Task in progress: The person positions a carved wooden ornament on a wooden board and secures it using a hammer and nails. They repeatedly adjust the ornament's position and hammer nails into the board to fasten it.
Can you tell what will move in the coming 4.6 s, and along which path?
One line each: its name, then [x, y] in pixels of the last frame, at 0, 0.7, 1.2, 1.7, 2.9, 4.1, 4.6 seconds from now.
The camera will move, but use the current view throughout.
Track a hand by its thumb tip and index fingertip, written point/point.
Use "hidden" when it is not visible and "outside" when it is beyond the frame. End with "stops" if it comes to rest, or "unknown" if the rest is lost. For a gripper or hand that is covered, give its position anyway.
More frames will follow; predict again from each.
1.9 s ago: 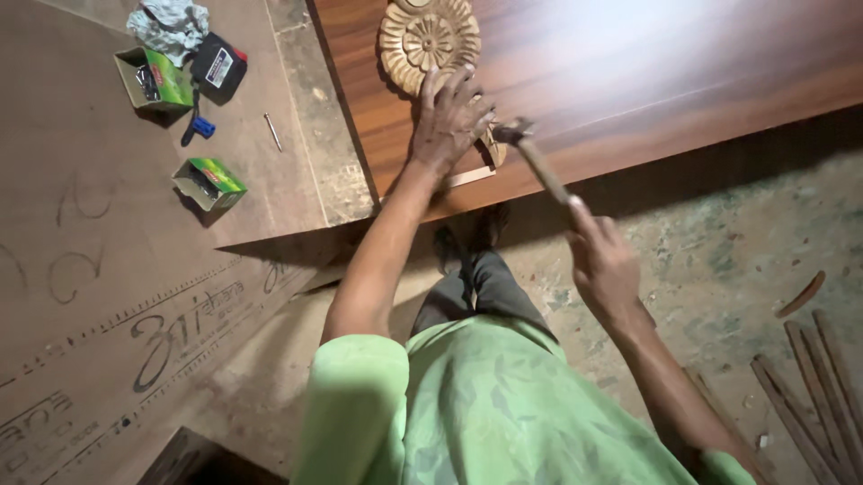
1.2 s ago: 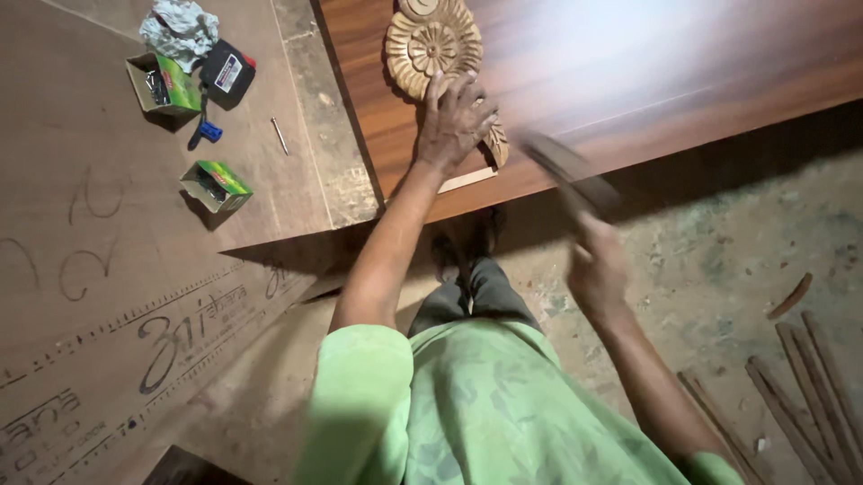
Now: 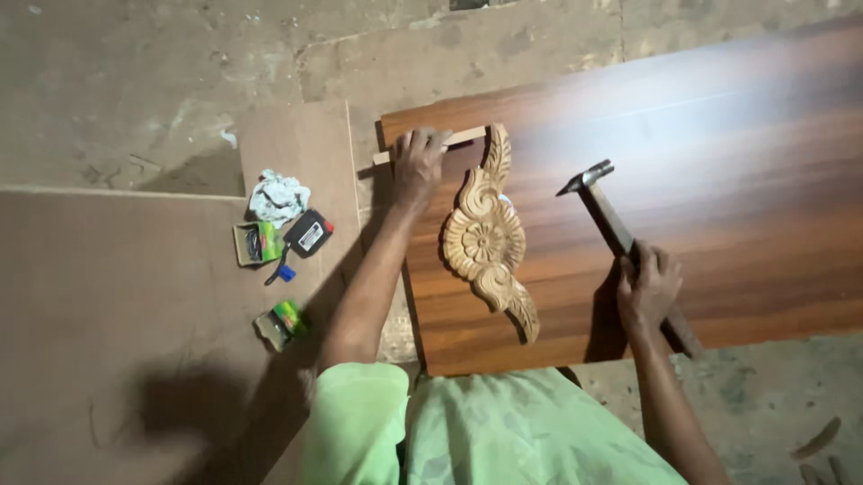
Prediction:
hammer with wooden handle: [631, 253] [655, 223] stops
thin wooden strip: [430, 145] [437, 122] [424, 98] [423, 100] [435, 99] stops
carved wooden floral ornament: [484, 240] [484, 240] [489, 211] [487, 215] [492, 212] [483, 195] [486, 200]
left hand: [440, 144]/[447, 130] [436, 126]/[423, 99] [383, 101]/[347, 96] [378, 99]/[346, 92] [391, 104]/[356, 94] [390, 99]/[381, 93] [390, 102]/[379, 94]
right hand: [626, 260]/[639, 242] [542, 161]/[552, 133] [512, 134]/[528, 105] [508, 135]/[521, 113] [512, 115]/[521, 100] [483, 91]/[492, 63] [486, 89]/[491, 75]

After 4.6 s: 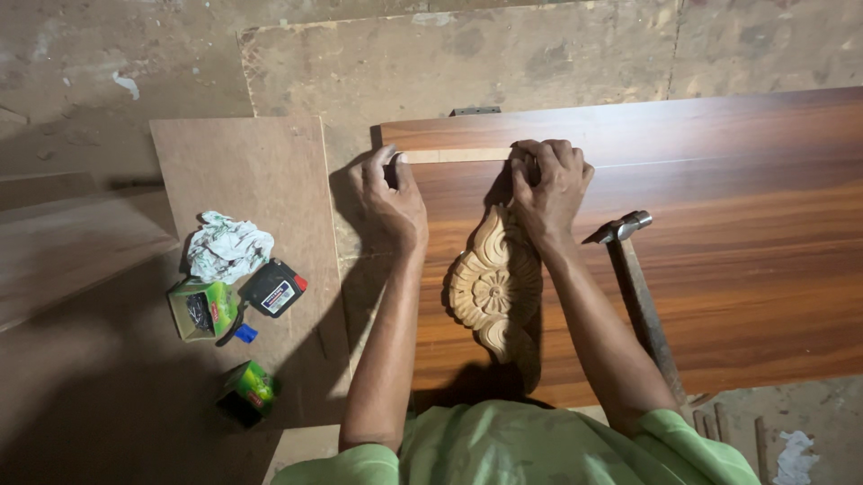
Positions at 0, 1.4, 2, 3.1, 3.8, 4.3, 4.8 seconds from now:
hammer with wooden handle: [645, 313] [645, 313] [645, 313] [576, 266] [619, 272] [600, 276] [627, 275]
thin wooden strip: [449, 156] [461, 158] [460, 157] [465, 176] [463, 174] [459, 164] [446, 159]
carved wooden floral ornament: [491, 290] [485, 286] [482, 279] stops
left hand: [401, 158]/[389, 147] [406, 159]/[377, 140] [411, 156]/[380, 135] [411, 173]/[388, 153] [411, 167]/[389, 146] [404, 159]/[383, 139] [398, 155]/[366, 133]
right hand: [516, 163]/[525, 149] [544, 199]/[555, 186] [545, 197]/[556, 182] [582, 296]/[591, 266] [625, 317]/[645, 298] [591, 295]/[610, 265] [618, 299]/[642, 271]

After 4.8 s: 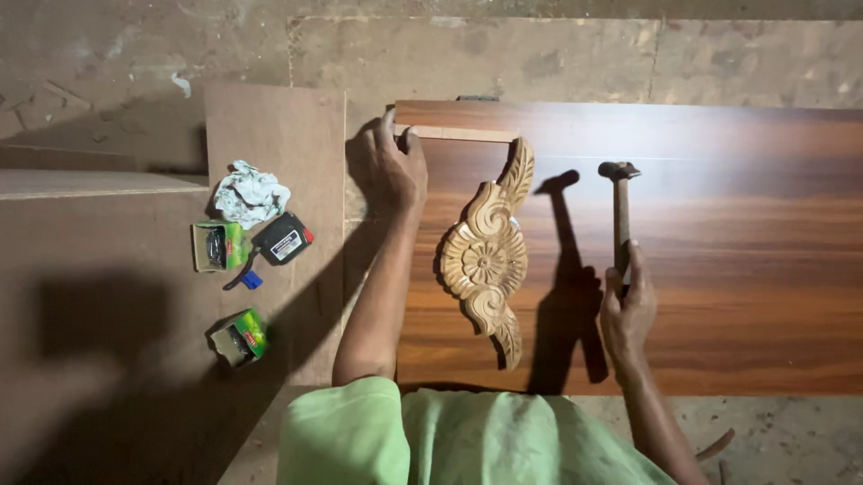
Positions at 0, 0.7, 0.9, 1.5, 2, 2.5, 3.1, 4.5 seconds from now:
hammer with wooden handle: [622, 253] [615, 299] [625, 325] [645, 385] [645, 385] [645, 385] [603, 340] [547, 464]
thin wooden strip: [453, 133] [460, 136] [458, 225] [456, 382] [454, 384] [448, 382] [439, 377] [447, 376]
left hand: [414, 129]/[389, 108] [413, 133]/[380, 110] [412, 144]/[397, 146] [401, 371]/[386, 354] [408, 376]/[392, 360] [408, 378]/[386, 357] [401, 375]/[366, 354] [409, 374]/[381, 353]
right hand: [612, 272]/[633, 244] [608, 320]/[627, 299] [623, 325]/[634, 308] [455, 403]/[448, 378] [461, 404]/[450, 381] [455, 400]/[444, 378] [592, 340]/[620, 327] [551, 457]/[567, 427]

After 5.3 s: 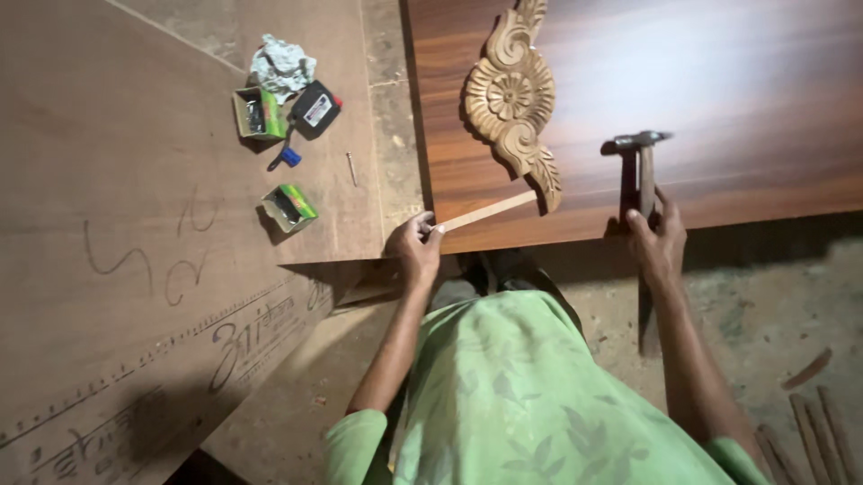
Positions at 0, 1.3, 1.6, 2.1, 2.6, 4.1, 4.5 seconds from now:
hammer with wooden handle: [647, 232] [674, 214] stops
thin wooden strip: [483, 213] [571, 238] [571, 236] [587, 232] outside outside [359, 54]
left hand: [440, 228]/[430, 214] [506, 224]/[501, 190] [511, 222]/[505, 187] [499, 113]/[484, 76] outside outside outside
right hand: [632, 212]/[654, 187] [580, 247]/[579, 239] [578, 245]/[578, 237] [600, 227]/[599, 218] outside outside [359, 45]/[340, 47]

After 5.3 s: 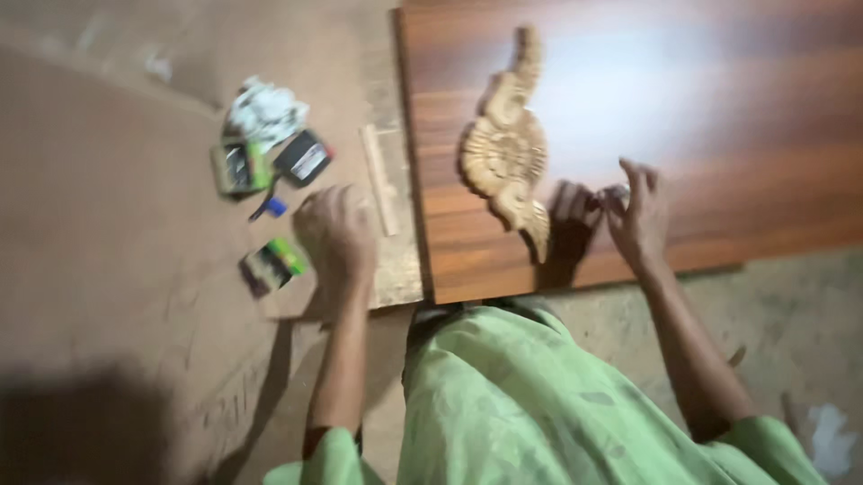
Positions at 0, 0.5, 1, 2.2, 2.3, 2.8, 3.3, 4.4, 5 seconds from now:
hammer with wooden handle: [634, 256] [645, 287] [594, 248] [576, 242] [574, 227] [529, 233] [550, 232] [575, 233] [596, 243]
long steel nail: [300, 265] [300, 265] [300, 265] [300, 265] [300, 265] [300, 265] [300, 265] [314, 212] [398, 160]
left hand: [361, 207]/[358, 193] [369, 207]/[369, 190] [514, 184]/[498, 158] [499, 190]/[485, 158] [501, 186]/[477, 157] [481, 200]/[438, 176] [482, 199]/[436, 174] [319, 229]/[307, 225] [415, 166]/[409, 147]
right hand: [600, 198]/[619, 168] [634, 266]/[651, 261] [583, 267]/[598, 235] [578, 254]/[582, 221] [575, 256]/[583, 222] [549, 256]/[543, 226] [546, 250]/[541, 232] [575, 268]/[587, 233] [594, 264]/[608, 234]

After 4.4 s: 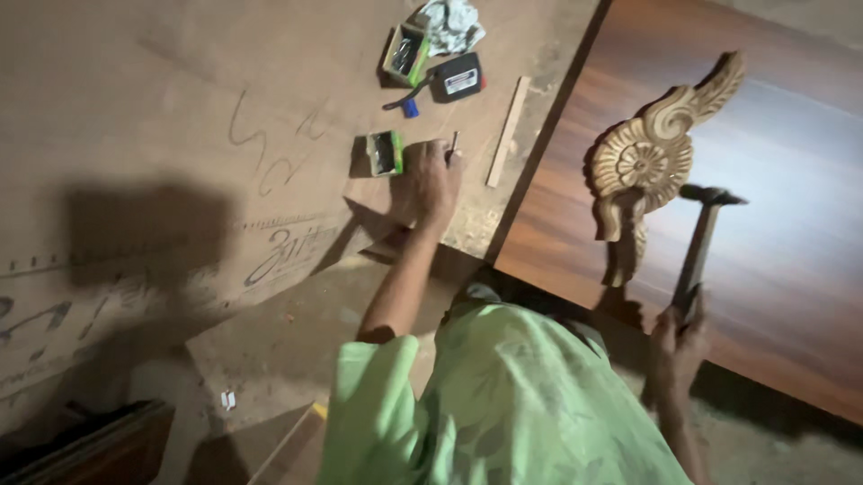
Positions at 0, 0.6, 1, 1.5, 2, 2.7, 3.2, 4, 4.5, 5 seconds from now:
hammer with wooden handle: [690, 280] [705, 303] [744, 312] [796, 296] [828, 192] [839, 175] [819, 188] outside [801, 184] [792, 244]
long steel nail: [452, 148] [567, 137] [703, 85] [727, 83] [727, 84] [720, 82] [715, 84] [716, 87] [701, 86] [703, 82]
left hand: [458, 155]/[449, 149] [576, 141]/[580, 123] [707, 93]/[708, 79] [725, 91]/[731, 75] [714, 92]/[727, 77] [716, 88]/[727, 75] [705, 90]/[715, 79] [712, 97]/[721, 80] [695, 95]/[704, 87] [694, 96]/[700, 88]
right hand: [672, 312]/[704, 286] [691, 321]/[722, 301] [726, 329]/[762, 310] [781, 299]/[832, 274] [816, 215]/[837, 169] [825, 200]/outside [802, 201]/[821, 154] outside [782, 203]/[809, 151] [771, 260]/[825, 224]

